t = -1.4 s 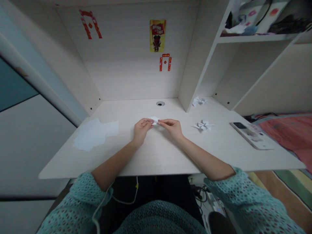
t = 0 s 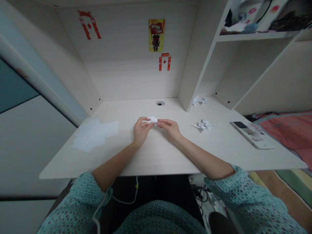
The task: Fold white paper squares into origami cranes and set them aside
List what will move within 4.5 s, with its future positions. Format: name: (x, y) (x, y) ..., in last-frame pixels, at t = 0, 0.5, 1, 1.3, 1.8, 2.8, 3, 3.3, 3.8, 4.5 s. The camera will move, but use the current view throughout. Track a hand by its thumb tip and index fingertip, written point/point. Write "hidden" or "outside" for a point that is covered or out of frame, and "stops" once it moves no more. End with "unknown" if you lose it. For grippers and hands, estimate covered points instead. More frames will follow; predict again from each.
left hand: (155, 123)/(150, 121) (153, 122)/(146, 119) (151, 121)/(147, 116) (151, 121)/(145, 112) (153, 123)/(147, 112) (154, 125)/(155, 123) (154, 124)/(154, 123) (153, 123)/(153, 122) stops

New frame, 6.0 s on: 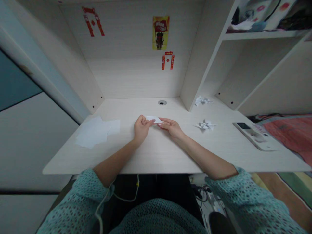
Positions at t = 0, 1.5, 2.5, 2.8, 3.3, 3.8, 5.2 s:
white paper origami crane: (154, 119) (156, 120) (158, 121) (158, 120) (159, 119) (158, 120) (161, 118)
left hand: (154, 121)/(144, 124) (156, 122)/(156, 120) (155, 123)/(154, 123) (156, 123)/(155, 120) (156, 122)/(155, 121) (155, 122)/(154, 121) (155, 121)/(155, 118)

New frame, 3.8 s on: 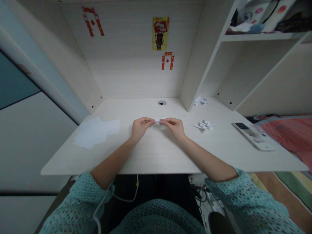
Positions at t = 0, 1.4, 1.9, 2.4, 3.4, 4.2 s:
right hand: (161, 123)/(161, 121) (162, 122)/(162, 122) (163, 122)/(163, 122) (161, 123)/(160, 122) (162, 122)/(165, 121) (162, 121)/(169, 118)

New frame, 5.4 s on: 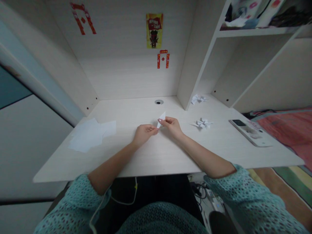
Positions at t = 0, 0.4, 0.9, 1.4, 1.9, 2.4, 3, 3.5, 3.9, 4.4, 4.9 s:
white paper origami crane: (161, 120) (161, 121) (161, 121) (161, 121) (160, 121) (160, 121) (157, 122) (156, 124) (152, 121) stops
left hand: (159, 130)/(158, 130) (158, 130)/(158, 131) (158, 129)/(158, 131) (158, 127)/(157, 128) (156, 126)/(156, 129) (156, 127)/(155, 131) (153, 123)/(154, 124) (152, 120)/(152, 125) (154, 123)/(155, 119) (155, 125)/(154, 119) (155, 125)/(154, 116)
right hand: (159, 120)/(160, 124) (160, 121)/(159, 121) (160, 120)/(160, 122) (162, 117)/(162, 121) (162, 117)/(163, 122) (162, 118)/(161, 120) (158, 122)/(155, 118) (155, 126)/(156, 123) (156, 125)/(156, 124) stops

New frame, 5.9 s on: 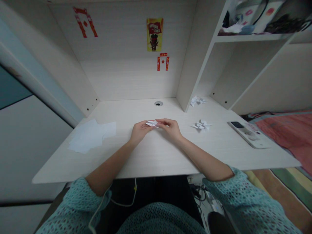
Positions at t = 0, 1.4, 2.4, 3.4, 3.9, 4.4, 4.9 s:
white paper origami crane: (153, 124) (158, 122) (158, 123) (156, 129) (156, 130) (156, 130) (151, 125)
left hand: (155, 127)/(155, 122) (154, 128)/(154, 126) (154, 126)/(153, 125) (158, 131)/(157, 131) (158, 132)/(157, 134) (157, 129)/(156, 132) (153, 124)/(151, 130)
right hand: (157, 125)/(156, 122) (157, 126)/(156, 124) (157, 126)/(156, 125) (156, 127)/(156, 128) (155, 127)/(156, 130) (156, 125)/(156, 129) (152, 130)/(153, 134)

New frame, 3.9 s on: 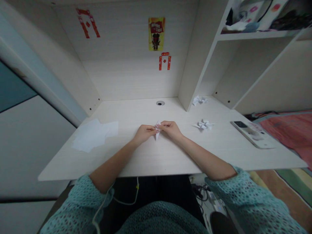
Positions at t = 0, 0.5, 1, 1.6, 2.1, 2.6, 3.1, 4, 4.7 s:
white paper origami crane: (158, 129) (158, 130) (153, 124) (152, 126) (150, 126) (153, 124) (152, 124) (155, 126) (157, 130)
left hand: (160, 131)/(159, 133) (159, 128)/(158, 131) (155, 123)/(153, 129) (151, 120)/(153, 121) (148, 118)/(151, 119) (153, 121)/(154, 125) (151, 120)/(153, 123) (154, 122)/(155, 126) (156, 124)/(157, 129)
right hand: (157, 126)/(158, 129) (158, 124)/(158, 128) (154, 129)/(155, 133) (153, 131)/(154, 135) (153, 132)/(154, 136) (155, 128)/(156, 133) (156, 129)/(154, 127) (157, 130)/(155, 125) (159, 133)/(155, 130)

